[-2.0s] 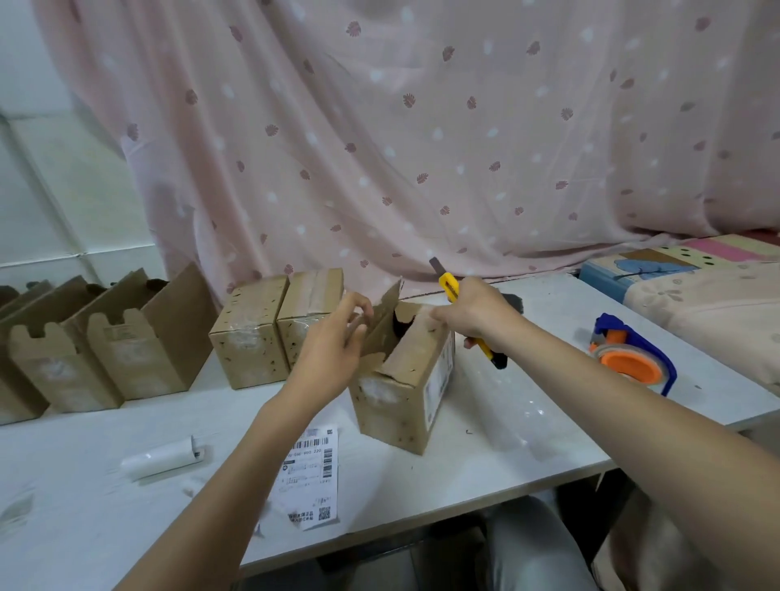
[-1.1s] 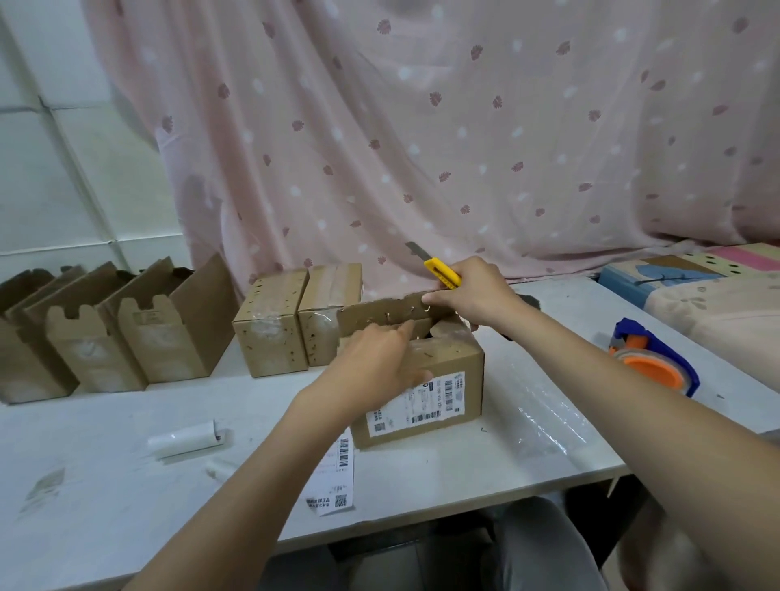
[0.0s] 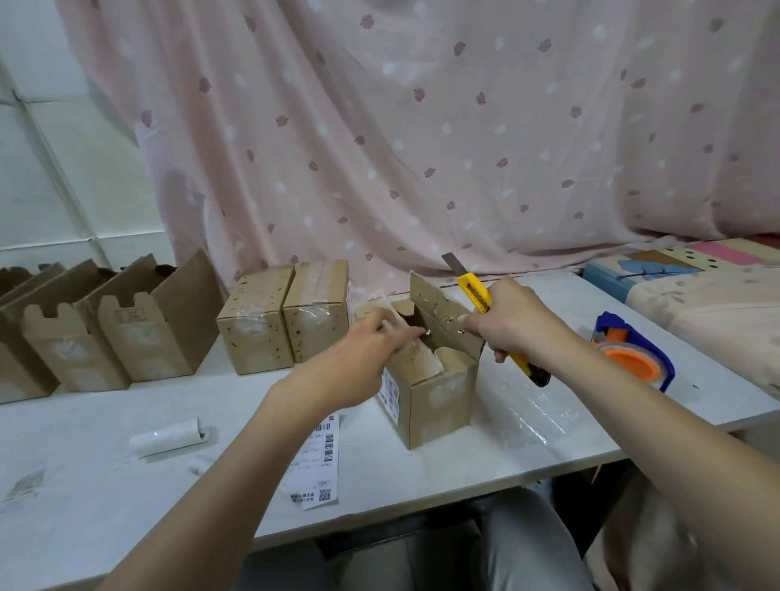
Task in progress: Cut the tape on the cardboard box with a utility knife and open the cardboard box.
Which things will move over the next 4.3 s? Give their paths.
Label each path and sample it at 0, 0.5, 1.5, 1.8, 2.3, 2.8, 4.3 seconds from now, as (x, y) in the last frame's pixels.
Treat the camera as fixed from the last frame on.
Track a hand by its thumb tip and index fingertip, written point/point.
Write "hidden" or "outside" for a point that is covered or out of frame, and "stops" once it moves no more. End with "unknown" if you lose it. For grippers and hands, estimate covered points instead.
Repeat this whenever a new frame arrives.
perforated cardboard box with shipping label: (424, 372) (421, 365) (414, 353) (410, 348) (412, 352) (406, 350) (391, 344)
yellow utility knife: (500, 323) (511, 329) (470, 397) (460, 384) (468, 390) (460, 394) (501, 319)
left hand: (378, 354)/(426, 327) (420, 397)/(426, 336) (409, 385)/(415, 321) (405, 385)/(410, 322) (410, 388)/(415, 324) (403, 390)/(408, 324) (340, 316)/(371, 305)
right hand: (463, 314)/(492, 319) (486, 298)/(481, 307) (441, 365)/(439, 381) (433, 361)/(431, 371) (438, 366)/(434, 378) (429, 370)/(429, 378) (473, 285)/(462, 294)

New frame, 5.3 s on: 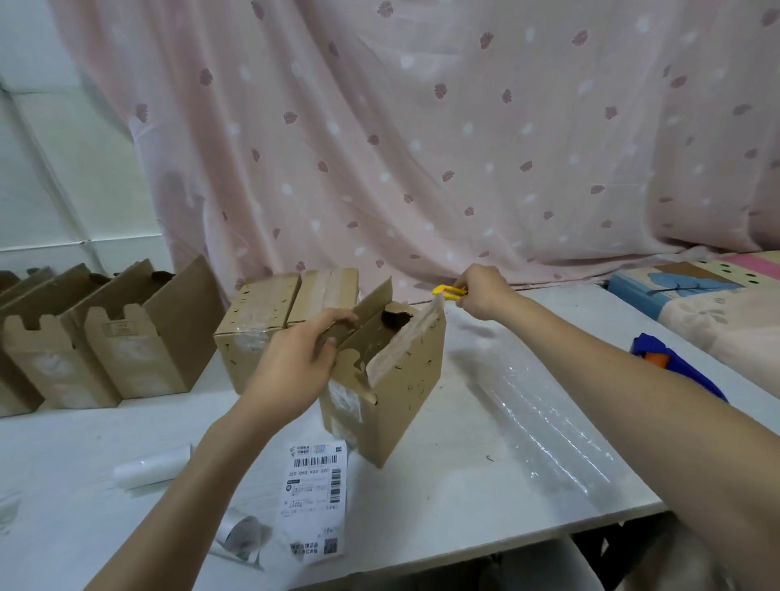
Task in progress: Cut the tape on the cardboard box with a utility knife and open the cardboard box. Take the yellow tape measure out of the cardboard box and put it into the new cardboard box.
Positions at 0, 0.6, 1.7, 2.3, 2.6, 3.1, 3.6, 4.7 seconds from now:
perforated cardboard box with shipping label: (385, 375) (379, 365) (415, 364) (422, 370) (424, 371) (426, 375) (431, 373) (418, 355)
yellow utility knife: (453, 292) (471, 334) stops
yellow tape measure: hidden hidden (416, 373) (416, 373) (416, 373) (418, 374) (422, 374) (429, 337)
left hand: (329, 336)/(358, 318) (334, 344)/(355, 296) (373, 423)/(368, 370) (369, 423)/(354, 377) (372, 427)/(360, 373) (385, 428)/(379, 372) (392, 432)/(387, 374) (384, 413)/(371, 354)
right hand: (463, 302)/(459, 304) (452, 322)/(455, 324) (440, 346)/(460, 336) (478, 346)/(475, 344) (503, 319)/(495, 313) (423, 378)/(402, 348) (437, 375)/(407, 360) (428, 367)/(397, 313)

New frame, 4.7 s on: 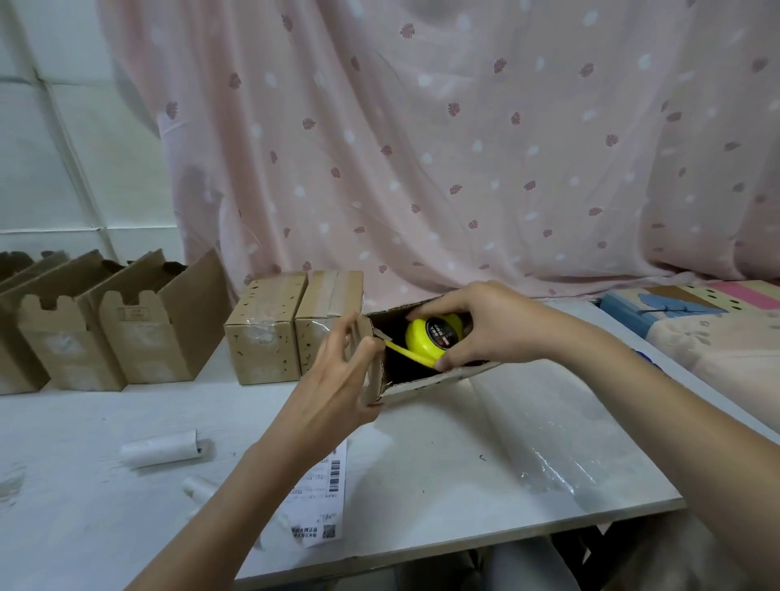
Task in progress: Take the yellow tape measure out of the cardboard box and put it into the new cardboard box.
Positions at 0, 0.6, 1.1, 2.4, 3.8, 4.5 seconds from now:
perforated cardboard box with shipping label: (427, 351) (404, 331) (412, 347) (467, 284) (457, 285) (457, 285)
yellow tape measure: (434, 338) (494, 238) (493, 378) (433, 382) (238, 317) (241, 319)
plain open cardboard box: (165, 320) (165, 320) (165, 320) (165, 320) (160, 312) (166, 305)
left hand: (386, 409)/(378, 351) (420, 379)/(375, 327) (424, 357)/(388, 319) (427, 278)/(427, 265) (187, 338)/(100, 324) (199, 329)/(95, 315)
right hand: (432, 365)/(405, 313) (485, 246)/(486, 196) (479, 377)/(467, 356) (422, 386)/(425, 357) (216, 328)/(232, 302) (221, 329)/(236, 313)

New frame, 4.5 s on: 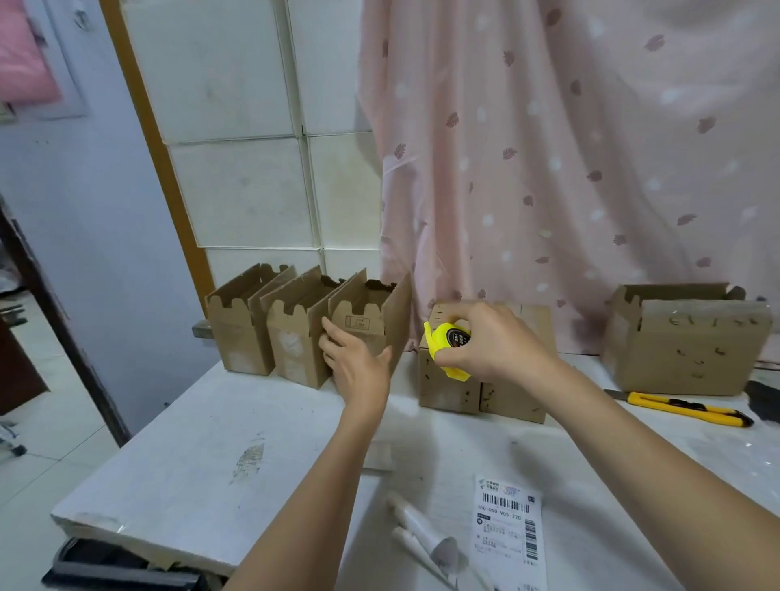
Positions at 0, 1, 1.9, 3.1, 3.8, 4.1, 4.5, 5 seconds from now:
yellow tape measure: (451, 349) (732, 287) (774, 377) (657, 459) (636, 467) hidden hidden hidden
plain open cardboard box: (369, 320) (530, 266) (759, 488) (700, 474) (710, 476) (717, 485) (699, 476) (716, 479)
left hand: (392, 346)/(320, 323) (510, 338)/(429, 244) (645, 511)/(660, 417) (624, 527)/(617, 457) (632, 534)/(626, 468) (628, 517)/(620, 442) (607, 480)/(597, 418) (631, 477)/(596, 416)
right hand: (439, 358)/(443, 341) (704, 303)/(700, 268) (779, 387)/(748, 332) (635, 476)/(637, 426) (654, 464)/(650, 458) (720, 405)/(692, 396) (772, 406)/(767, 433) outside

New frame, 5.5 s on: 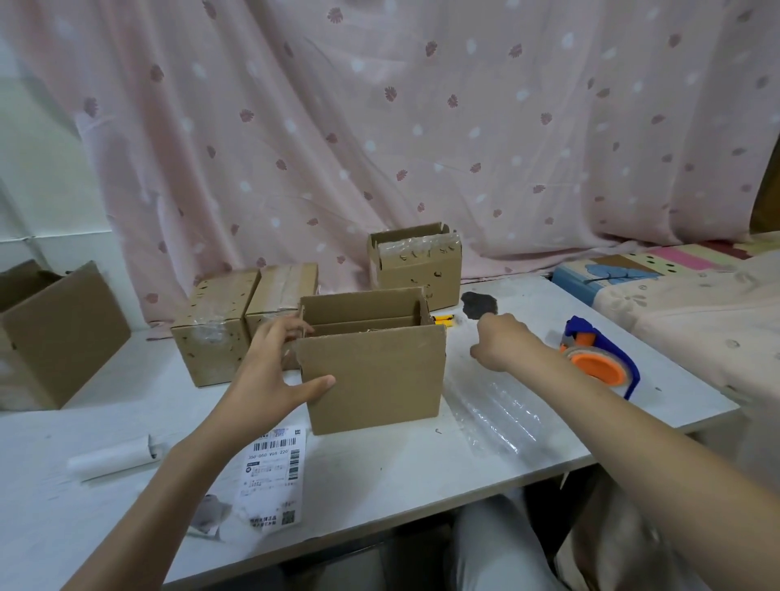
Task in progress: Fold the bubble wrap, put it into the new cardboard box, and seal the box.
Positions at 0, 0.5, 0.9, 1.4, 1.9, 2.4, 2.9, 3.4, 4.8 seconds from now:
clear bubble wrap sheet: (497, 396) (477, 228) (374, 262) (343, 290) (347, 294) (350, 303) (336, 303) (337, 304) (337, 342)
left hand: (335, 380)/(316, 329) (311, 298)/(312, 269) (333, 254)/(347, 260) (320, 284)/(322, 296) (325, 299)/(320, 302) (326, 304)/(320, 305) (306, 306)/(304, 305) (302, 311)/(303, 303) (290, 320)/(308, 319)
right hand: (479, 345)/(487, 343) (514, 200)/(534, 205) (417, 227)/(403, 250) (373, 277)/(368, 276) (373, 286)/(371, 289) (376, 301)/(372, 292) (373, 300)/(369, 296) (382, 313)/(374, 293) (381, 316)/(375, 305)

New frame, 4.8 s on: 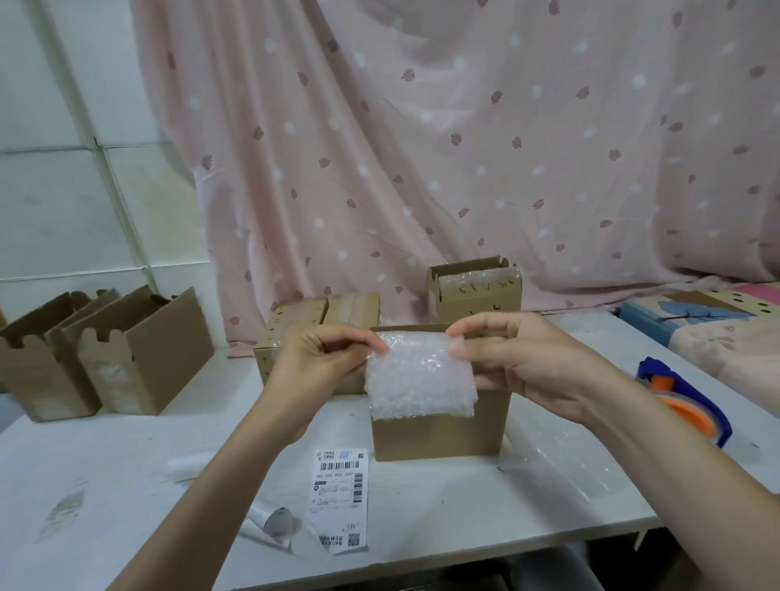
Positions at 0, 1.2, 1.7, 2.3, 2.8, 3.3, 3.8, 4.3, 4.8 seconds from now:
clear bubble wrap sheet: (419, 374) (409, 340) (449, 295) (435, 374) (403, 391) (383, 390) (401, 376) (403, 362) (403, 362)
left hand: (366, 349)/(385, 349) (394, 332)/(389, 311) (395, 392)/(385, 323) (404, 448)/(389, 369) (406, 454)/(391, 375) (406, 452)/(392, 372) (407, 437)/(393, 351) (404, 423)/(402, 359) (404, 419)/(400, 354)
right hand: (452, 350)/(444, 339) (430, 342)/(431, 333) (464, 291)/(479, 281) (445, 368)/(460, 364) (415, 401)/(420, 382) (382, 392)/(405, 409) (411, 357)/(421, 375) (527, 308)/(515, 321) (527, 407)/(558, 391)

